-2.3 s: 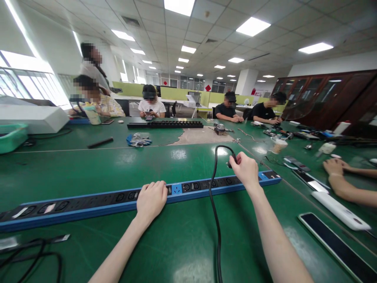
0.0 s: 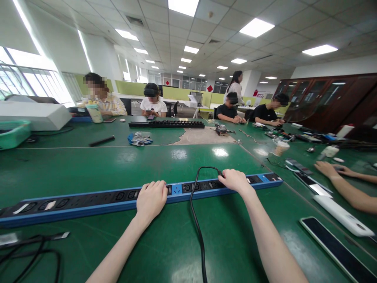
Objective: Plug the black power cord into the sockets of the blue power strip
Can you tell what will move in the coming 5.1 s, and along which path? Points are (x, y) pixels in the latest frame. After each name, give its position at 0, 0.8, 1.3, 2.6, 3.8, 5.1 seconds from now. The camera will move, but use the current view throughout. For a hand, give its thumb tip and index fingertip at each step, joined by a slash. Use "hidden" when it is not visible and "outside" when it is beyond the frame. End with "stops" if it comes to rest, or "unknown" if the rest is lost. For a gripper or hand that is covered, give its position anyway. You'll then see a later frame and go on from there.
black power cord with plug: (193, 208) (193, 207) (192, 207) (192, 206) (192, 207) (238, 217)
right hand: (221, 176)/(227, 180) (219, 178)/(225, 179) (219, 177)/(225, 178) (219, 174)/(224, 176) (219, 173)/(223, 177) (247, 167)/(243, 168)

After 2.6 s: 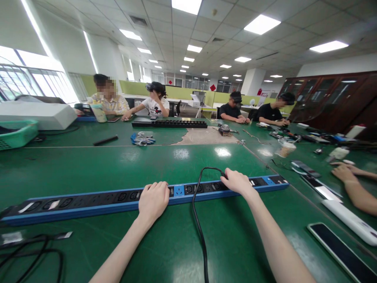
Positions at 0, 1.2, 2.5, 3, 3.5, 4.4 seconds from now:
black power cord with plug: (195, 209) (195, 209) (242, 223) (246, 226) (251, 231) (248, 232)
left hand: (168, 188)/(169, 189) (168, 188)/(169, 190) (171, 188)/(172, 187) (221, 195)/(221, 181) stops
right hand: (223, 177)/(228, 178) (223, 176)/(227, 179) (252, 170)/(248, 171) (253, 174)/(248, 170) (252, 179)/(253, 182) (244, 179)/(249, 181)

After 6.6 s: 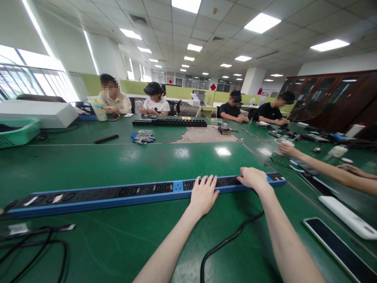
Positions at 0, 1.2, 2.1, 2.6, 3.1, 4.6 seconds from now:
black power cord with plug: (242, 226) (242, 227) (241, 229) (243, 227) (244, 227) (254, 224)
right hand: (239, 177)/(243, 177) (240, 179)/(246, 182) (240, 179)/(246, 182) (240, 179)/(246, 182) (240, 180)/(245, 182) (267, 178)/(269, 177)

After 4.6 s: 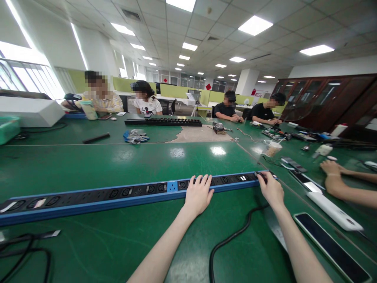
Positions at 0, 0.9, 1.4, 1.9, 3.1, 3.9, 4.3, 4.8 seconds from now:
black power cord with plug: (247, 221) (251, 220) (253, 219) (255, 219) hidden hidden (254, 221) (254, 220)

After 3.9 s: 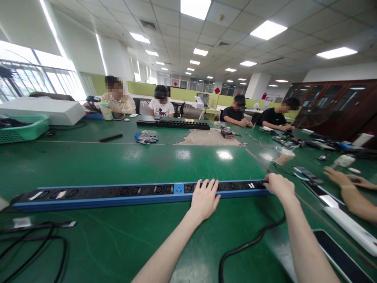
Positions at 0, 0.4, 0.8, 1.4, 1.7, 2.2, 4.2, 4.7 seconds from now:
black power cord with plug: hidden (262, 232) (262, 231) (259, 224) (264, 225) (271, 235) (271, 232) (263, 229)

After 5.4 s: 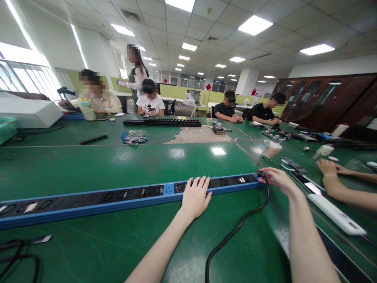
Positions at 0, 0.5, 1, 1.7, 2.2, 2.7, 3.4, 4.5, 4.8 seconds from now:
black power cord with plug: (244, 219) (240, 208) (246, 209) (254, 210) (252, 210) (255, 210) (253, 207) stops
right hand: (263, 174)/(260, 171) (264, 168)/(268, 169) unknown

